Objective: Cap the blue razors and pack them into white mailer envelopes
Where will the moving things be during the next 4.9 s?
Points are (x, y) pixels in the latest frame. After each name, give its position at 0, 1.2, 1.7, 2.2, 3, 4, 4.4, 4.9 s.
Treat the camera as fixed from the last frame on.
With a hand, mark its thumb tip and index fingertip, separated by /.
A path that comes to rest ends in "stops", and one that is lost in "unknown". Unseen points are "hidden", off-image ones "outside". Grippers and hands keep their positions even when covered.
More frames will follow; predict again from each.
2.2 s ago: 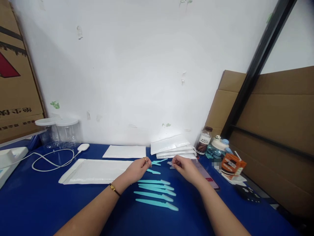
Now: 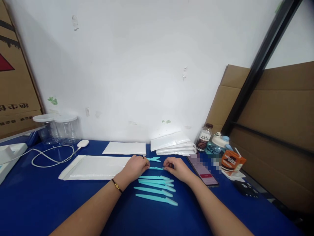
blue razor: (153, 160) (155, 159) (156, 160) (153, 172) stops
clear razor cap: hidden (169, 159) (165, 159) (164, 173) hidden hidden hidden hidden
left hand: (149, 166)/(147, 171) (147, 157)/(147, 161) (149, 159)/(149, 163) (145, 162)/(146, 159) (143, 162)/(144, 162) (145, 161)/(145, 163) (145, 162)/(145, 163) (147, 162)/(147, 163)
right hand: (166, 168)/(165, 168) (173, 157)/(171, 158) (168, 159)/(166, 158) (174, 159)/(169, 157) (170, 159)/(171, 158) (169, 160)/(170, 159) (169, 160)/(170, 159) (167, 162)/(168, 161)

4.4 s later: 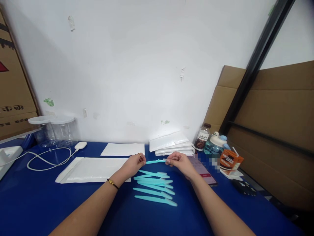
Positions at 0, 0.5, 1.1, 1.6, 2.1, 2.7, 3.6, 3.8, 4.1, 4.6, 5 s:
white padded mailer envelope: (92, 170) (92, 170) (92, 170) (92, 170) (100, 173) (139, 209) (124, 200) (120, 201) (120, 201) (116, 196) (115, 196)
bunch of blue razors: (155, 189) (155, 189) (156, 185) (157, 184) (154, 179) (190, 181) (171, 182) (176, 176) (170, 183) (165, 184) (162, 185)
left hand: (144, 163)/(144, 164) (146, 163)/(146, 164) (152, 195)/(153, 170) (151, 190)/(153, 183) (98, 178)/(99, 159) (133, 235)/(153, 174) (152, 214)/(162, 177) (150, 214)/(160, 174) (152, 212)/(163, 178) (140, 217)/(151, 175) (140, 212)/(152, 173)
right hand: (168, 160)/(169, 160) (166, 163)/(167, 162) (166, 199)/(158, 170) (162, 192)/(156, 182) (166, 191)/(161, 183) (201, 196)/(198, 192) (189, 183)/(183, 182) (188, 183)/(184, 180) (183, 184)/(179, 183) (181, 185)/(175, 182) (175, 184)/(171, 182)

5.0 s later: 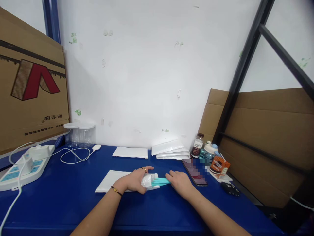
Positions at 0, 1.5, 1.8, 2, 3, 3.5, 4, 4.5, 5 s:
white padded mailer envelope: (128, 182) (140, 150) (148, 158) (151, 161) (165, 134) (170, 145) (169, 145) (144, 143) (137, 141)
white padded mailer envelope: (130, 153) (130, 153) (130, 153) (130, 153) (130, 153) (131, 152) (124, 160) (126, 172) (125, 170)
stack of white mailers: (170, 150) (170, 150) (170, 150) (170, 150) (170, 150) (170, 150) (168, 147) (144, 145) (154, 144)
right hand: (171, 180)/(168, 179) (144, 148)/(145, 134) (155, 137)/(149, 137) (160, 138)/(156, 130) (180, 130)/(180, 136) (190, 137)/(189, 144) (185, 144)/(182, 148) (160, 146)/(158, 149) (166, 153)/(165, 154)

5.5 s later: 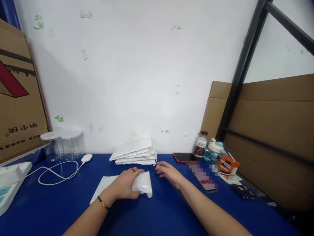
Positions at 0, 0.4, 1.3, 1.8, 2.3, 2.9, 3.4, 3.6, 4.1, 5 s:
white padded mailer envelope: (122, 187) (131, 187) (130, 170) (119, 156) (94, 185) (98, 189) stops
bunch of blue razors: hidden hidden (171, 192) (171, 192) (171, 192) (174, 188) (166, 184) (170, 193) stops
left hand: (138, 194)/(145, 173) (142, 202)/(148, 169) (133, 184)/(142, 170) (119, 175)/(136, 161) (97, 197)/(116, 170) (165, 198)/(163, 173) (163, 168)/(165, 166) (159, 163)/(160, 164) (155, 163)/(159, 162) (156, 179)/(156, 181)
right hand: (157, 166)/(156, 164) (152, 181)/(151, 173) (164, 166)/(164, 168) (164, 167)/(164, 169) (174, 179)/(178, 179) (171, 192)/(164, 176) (168, 197)/(160, 173) (171, 174)/(167, 168) (175, 176)/(172, 176) (168, 181)/(168, 181)

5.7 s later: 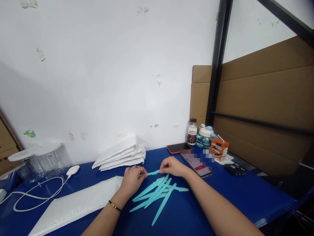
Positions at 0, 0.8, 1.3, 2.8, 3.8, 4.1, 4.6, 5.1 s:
blue razor: (151, 174) (144, 173) (144, 173) hidden hidden hidden hidden hidden
blue razor: hidden (153, 184) (143, 173) (142, 170) hidden hidden hidden hidden
blue razor: hidden hidden hidden (153, 195) (139, 174) hidden hidden hidden
blue razor: (174, 188) (174, 188) (174, 188) (174, 188) (174, 188) (172, 187) (159, 186) (156, 184)
left hand: (144, 173)/(145, 176) (150, 184)/(148, 186) (139, 174)/(139, 172) (137, 174)/(135, 178) (135, 176)/(134, 175) (147, 183)/(146, 180) (151, 179)/(150, 186) (150, 185)/(149, 186)
right hand: (161, 172)/(162, 172) (162, 184)/(162, 179) (166, 171)/(167, 168) (168, 171)/(170, 170) (170, 171)/(171, 169) (185, 191)/(181, 186) (172, 177)/(168, 176) (172, 185)/(169, 184)

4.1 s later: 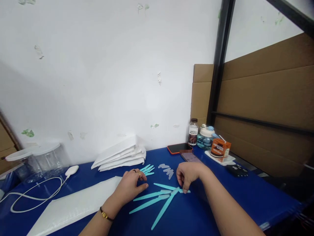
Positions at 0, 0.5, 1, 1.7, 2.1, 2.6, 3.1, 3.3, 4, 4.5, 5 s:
blue razor: (172, 188) (160, 188) (156, 185) (142, 175) hidden hidden hidden hidden hidden hidden hidden
blue razor: (152, 195) (152, 195) (152, 195) (155, 193) (149, 179) (143, 177) hidden hidden hidden hidden hidden
blue razor: (149, 204) (149, 204) (149, 204) (149, 204) (149, 204) (155, 200) (151, 181) (151, 179) (150, 179) hidden hidden
blue razor: (165, 208) (165, 208) (165, 208) (165, 208) (165, 208) (165, 208) (165, 208) (165, 208) (157, 194) (154, 178) (152, 180)
left hand: (147, 184)/(146, 182) (151, 180)/(150, 187) (149, 187)/(149, 187) (149, 197)/(148, 194) (142, 181)/(141, 182) (153, 204)/(150, 200) (148, 185)/(145, 186) (146, 181)/(143, 183) (159, 200)/(155, 197) (150, 181)/(148, 189) (152, 183)/(152, 190)
right hand: (186, 193)/(182, 187) (172, 178)/(168, 178) (172, 186)/(169, 185) (170, 180)/(169, 180) (169, 175)/(168, 177) (168, 173)/(167, 174) (163, 181)/(160, 179) (163, 177)/(163, 176) (174, 197)/(172, 192) (173, 167)/(172, 166) (174, 177)/(170, 178)

